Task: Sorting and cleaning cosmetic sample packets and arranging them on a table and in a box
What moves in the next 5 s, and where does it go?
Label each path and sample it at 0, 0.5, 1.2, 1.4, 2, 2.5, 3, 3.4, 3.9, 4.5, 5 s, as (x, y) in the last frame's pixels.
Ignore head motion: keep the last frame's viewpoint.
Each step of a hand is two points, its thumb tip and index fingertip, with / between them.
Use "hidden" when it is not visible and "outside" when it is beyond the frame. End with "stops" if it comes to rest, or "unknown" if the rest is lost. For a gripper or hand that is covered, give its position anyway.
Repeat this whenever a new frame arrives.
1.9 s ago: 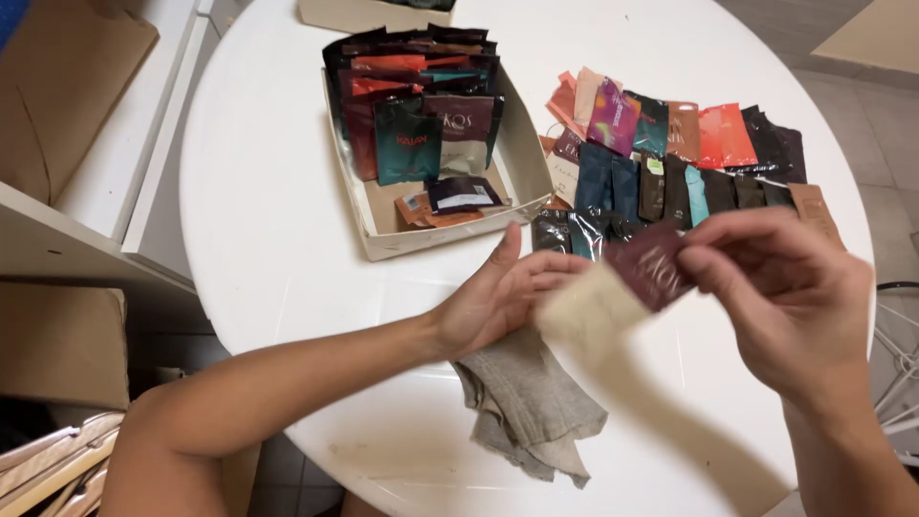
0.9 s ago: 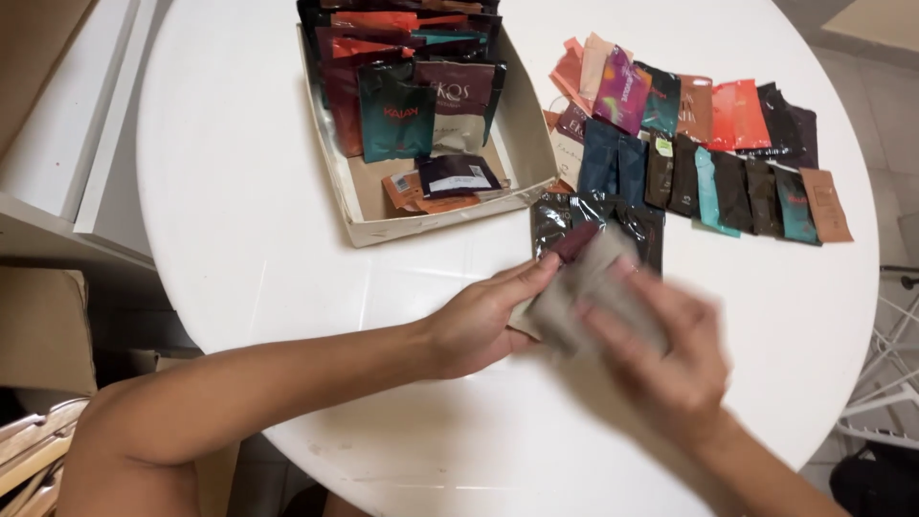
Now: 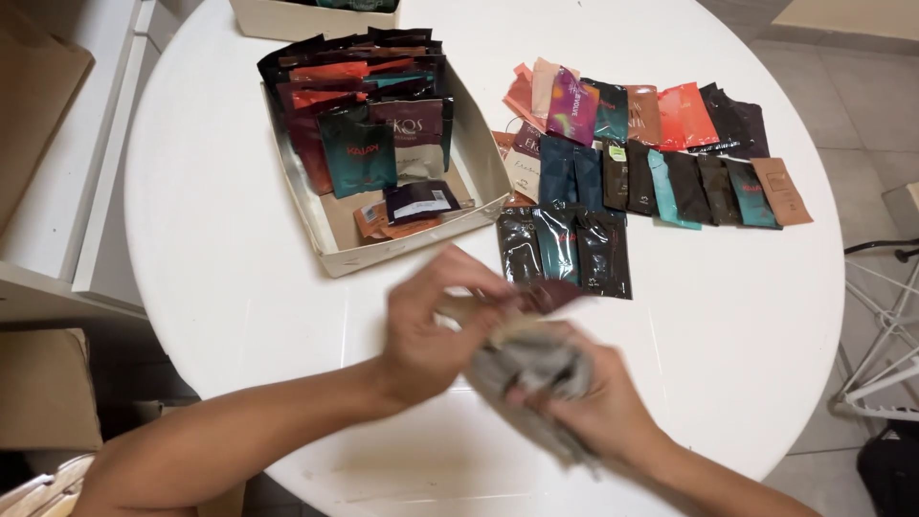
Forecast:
gray cleaning cloth: (531, 376) (543, 433) (465, 410) (464, 417) (464, 416) (469, 428) (548, 364) (540, 293) (633, 370) (562, 437) (537, 428)
maroon and cream Ekos packet: (514, 302) (653, 251) hidden hidden hidden (627, 256) stops
teal Kaiak packet: (358, 151) (358, 151) (358, 151) (358, 151) (320, 114) (525, 298) (512, 276) (488, 317) (520, 289) (565, 392) (671, 262)
left hand: (502, 304)/(502, 288) (575, 402)/(581, 373) (549, 442)/(492, 406) (548, 423)/(498, 400) (543, 430)/(520, 391) (528, 310)/(562, 322) (496, 291)/(527, 273) (496, 263)/(545, 282) (524, 299)/(546, 271) (553, 365)/(581, 363) (545, 450)/(559, 402)
right hand: (520, 396)/(510, 338) (672, 244)/(681, 219) (420, 132)/(434, 95) (410, 127)/(429, 111) (357, 79)/(365, 61) (552, 264)/(586, 232) (615, 411)/(589, 393) (518, 331)/(493, 305) (632, 428)/(700, 340) (565, 374)/(573, 352) (674, 267)/(711, 260)

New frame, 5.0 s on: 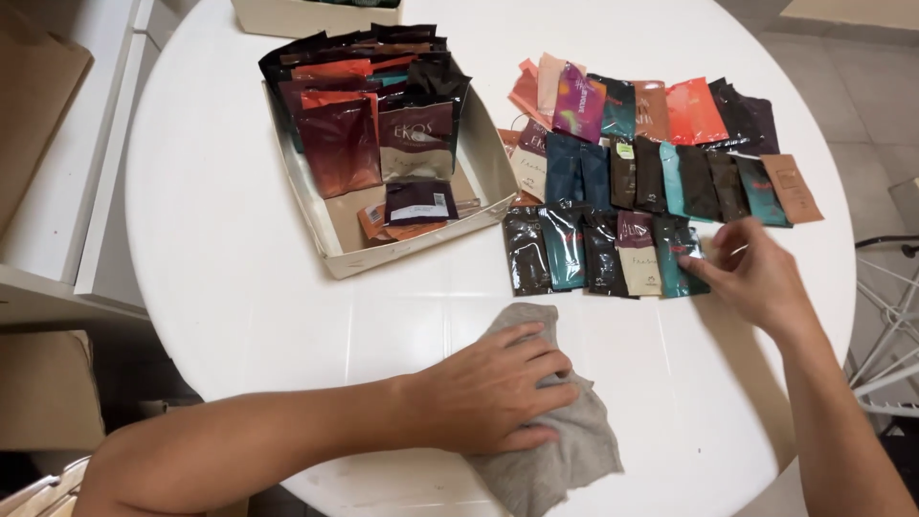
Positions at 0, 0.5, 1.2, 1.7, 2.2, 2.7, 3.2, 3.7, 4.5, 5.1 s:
gray cleaning cloth: (549, 424) (525, 414) (501, 428) (501, 428) (642, 452) (561, 274) (567, 291) (619, 328) (598, 325) (723, 412)
dark purple packet: (419, 201) (419, 201) (584, 250) (578, 272) (536, 275) (514, 315) (520, 299) (568, 320) (537, 255) (578, 358)
orange packet: (385, 224) (385, 224) (543, 233) (537, 287) (530, 375) stops
left hand: (556, 446)/(570, 398) (544, 412)/(550, 380) (533, 311)/(583, 303) (533, 295)/(561, 294) (539, 309)/(535, 300) (515, 275)/(548, 265) (525, 287)/(559, 278) (560, 344)/(557, 343) (516, 272)/(485, 247) (512, 365)/(504, 370)
right hand: (683, 262)/(721, 255) (411, 261)/(394, 181) (576, 231)/(573, 188) (552, 393)/(575, 345) (701, 432)/(724, 432) (548, 323)/(539, 274) (549, 341)/(538, 291) (619, 385)/(620, 290) (629, 343)/(599, 323) (702, 422)/(720, 375)

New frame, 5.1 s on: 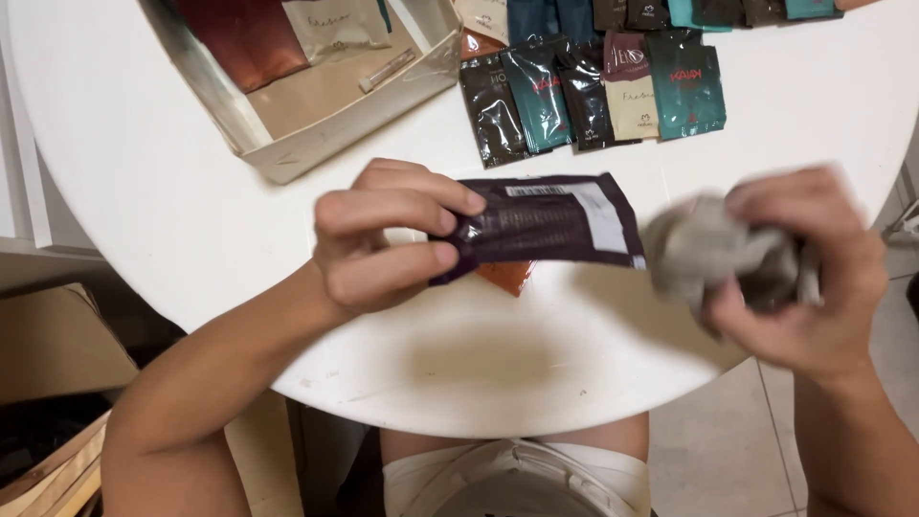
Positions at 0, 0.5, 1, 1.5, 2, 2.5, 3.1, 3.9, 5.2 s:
gray cleaning cloth: (725, 258) outside (613, 362) (570, 349) (666, 357) (551, 235) (710, 192) (623, 256) (622, 275)
dark purple packet: (543, 223) (571, 256) (760, 100) (723, 74) stops
orange packet: (507, 274) (507, 274) (507, 274) (507, 274) (566, 200) (539, 179) (560, 221) (610, 260) hidden
maroon and cream Ekos packet: (337, 20) (337, 20) (337, 20) (337, 20) (337, 20) (337, 20) (337, 20) (337, 20) outside
left hand: (452, 242)/(442, 249) (527, 267)/(503, 251) (757, 65)/(803, 20) (637, 146)/(625, 101) (560, 204)/(541, 183) (526, 145)/(552, 206) (560, 259)/(572, 235) (553, 258)/(577, 263) (527, 282)/(565, 236)
right hand: (702, 274)/(722, 216) outside/(890, 377) (697, 366)/(722, 312) (581, 426)/(557, 344) (675, 386)/(658, 325) (567, 263)/(540, 203) (707, 215)/(715, 142) (610, 298)/(617, 218) outside

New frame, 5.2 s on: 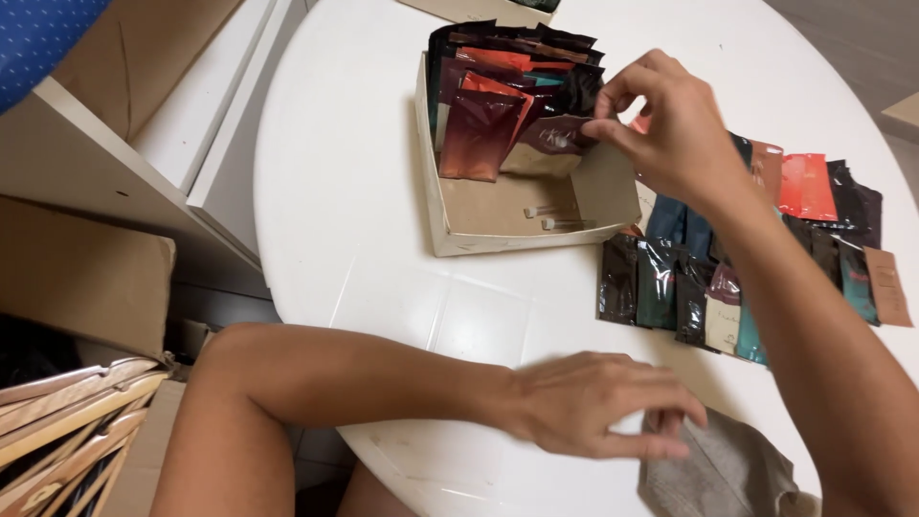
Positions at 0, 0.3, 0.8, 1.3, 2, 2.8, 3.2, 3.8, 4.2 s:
gray cleaning cloth: (718, 467) (718, 467) (718, 467) (787, 443) (693, 362) (769, 436) (647, 442) (697, 459) (709, 451)
maroon and cream Ekos packet: (553, 145) (608, 136) (687, 361) (691, 356) (670, 338) (677, 444) (642, 437) (672, 400) (659, 420)
left hand: (676, 454)/(696, 423) (667, 348)/(688, 355) (685, 371)/(697, 348) (669, 348)/(676, 358) (677, 346)/(691, 333) (697, 448)/(685, 449) (654, 440)/(620, 442) (714, 442)/(714, 388) (706, 455)/(715, 408)
right hand: (586, 129)/(601, 122) (661, 120)/(662, 110) (756, 376)/(766, 347) (750, 455)/(783, 425) (671, 397)/(673, 360) (802, 441)/(805, 397) (681, 454)/(680, 414) (718, 435)/(720, 423) (691, 443)/(701, 412)

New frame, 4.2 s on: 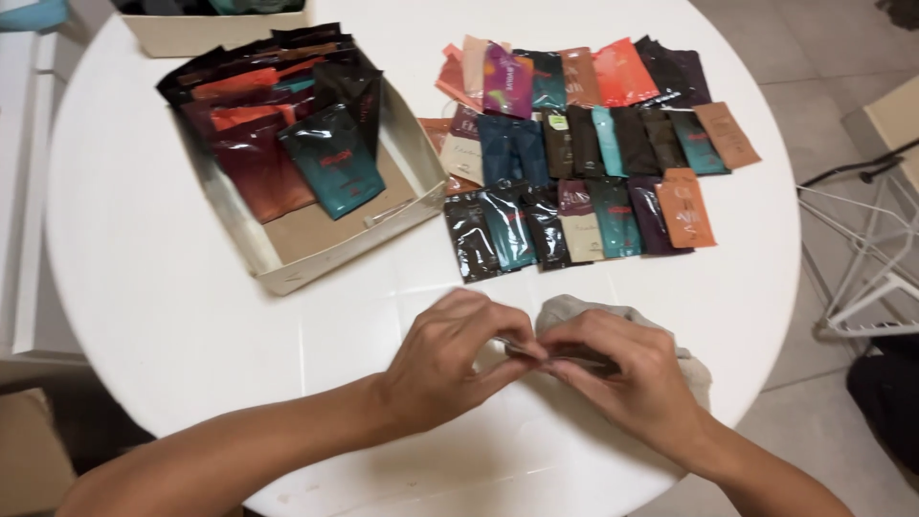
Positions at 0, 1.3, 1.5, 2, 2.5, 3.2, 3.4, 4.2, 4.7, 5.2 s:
gray cleaning cloth: (632, 345) (632, 345) (632, 345) (632, 345) (567, 315) (535, 377) (566, 420) (559, 366) (640, 360) (602, 355)
maroon and cream Ekos packet: (524, 355) (729, 207) stops
teal Kaiak packet: (333, 161) (343, 181) (334, 164) (499, 296) (515, 347) (512, 343) (522, 341) (511, 345) (586, 331) (437, 69)
left hand: (547, 374)/(530, 331) (505, 349)/(520, 303) (505, 328)/(522, 296) (503, 291)/(534, 286) (501, 279)/(543, 323) (518, 303)/(534, 351) (517, 343)/(533, 325) (520, 388)/(521, 388) (527, 349)/(532, 314) (379, 235)/(382, 233)
right hand: (547, 365)/(546, 333) (343, 181)/(334, 120) (347, 141)/(345, 124) (562, 285)/(572, 257) (561, 356)/(547, 305) (529, 397)/(503, 358) (567, 441)/(534, 403) (566, 397)/(523, 348) (623, 311)/(595, 299) (457, 43)/(450, 21)

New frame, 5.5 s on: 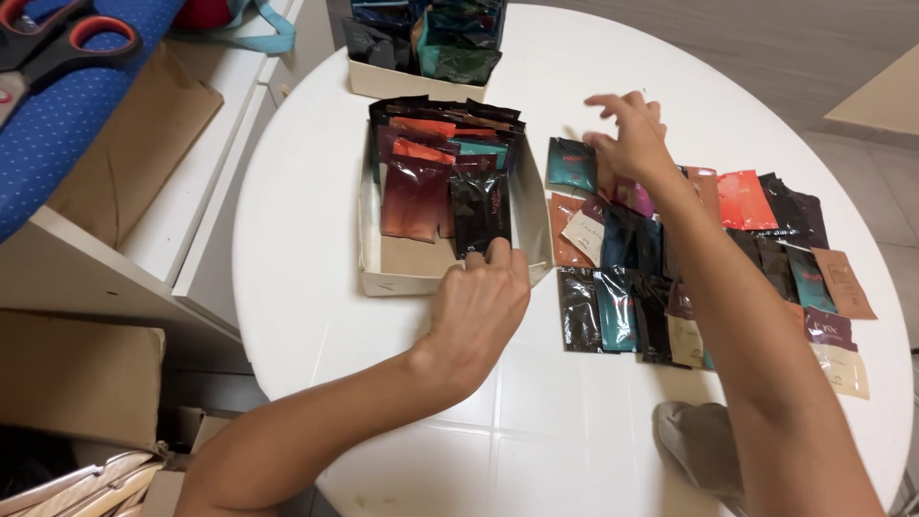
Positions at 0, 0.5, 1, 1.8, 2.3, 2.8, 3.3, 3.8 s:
gray cleaning cloth: (699, 448) (699, 448) (699, 448) (632, 440) (635, 432) outside (658, 461) (728, 482)
glossy black packet: (480, 211) (480, 213) (616, 271) (594, 440) (590, 448) (626, 434) (579, 415) (612, 443)
left hand: (501, 274)/(504, 277) (631, 411)/(596, 383) (545, 260)/(640, 332) (616, 367)/(646, 424) (615, 369)/(646, 433) (632, 447)/(669, 429) (601, 485)/(596, 470) (600, 470)/(587, 482)
right hand: (588, 134)/(587, 107) (478, 206)/(522, 182) (672, 247)/(696, 270) (620, 473)/(609, 417) (618, 457)/(606, 419) (841, 498)/(829, 464) (614, 506)/(588, 429) (779, 495)/(747, 430)

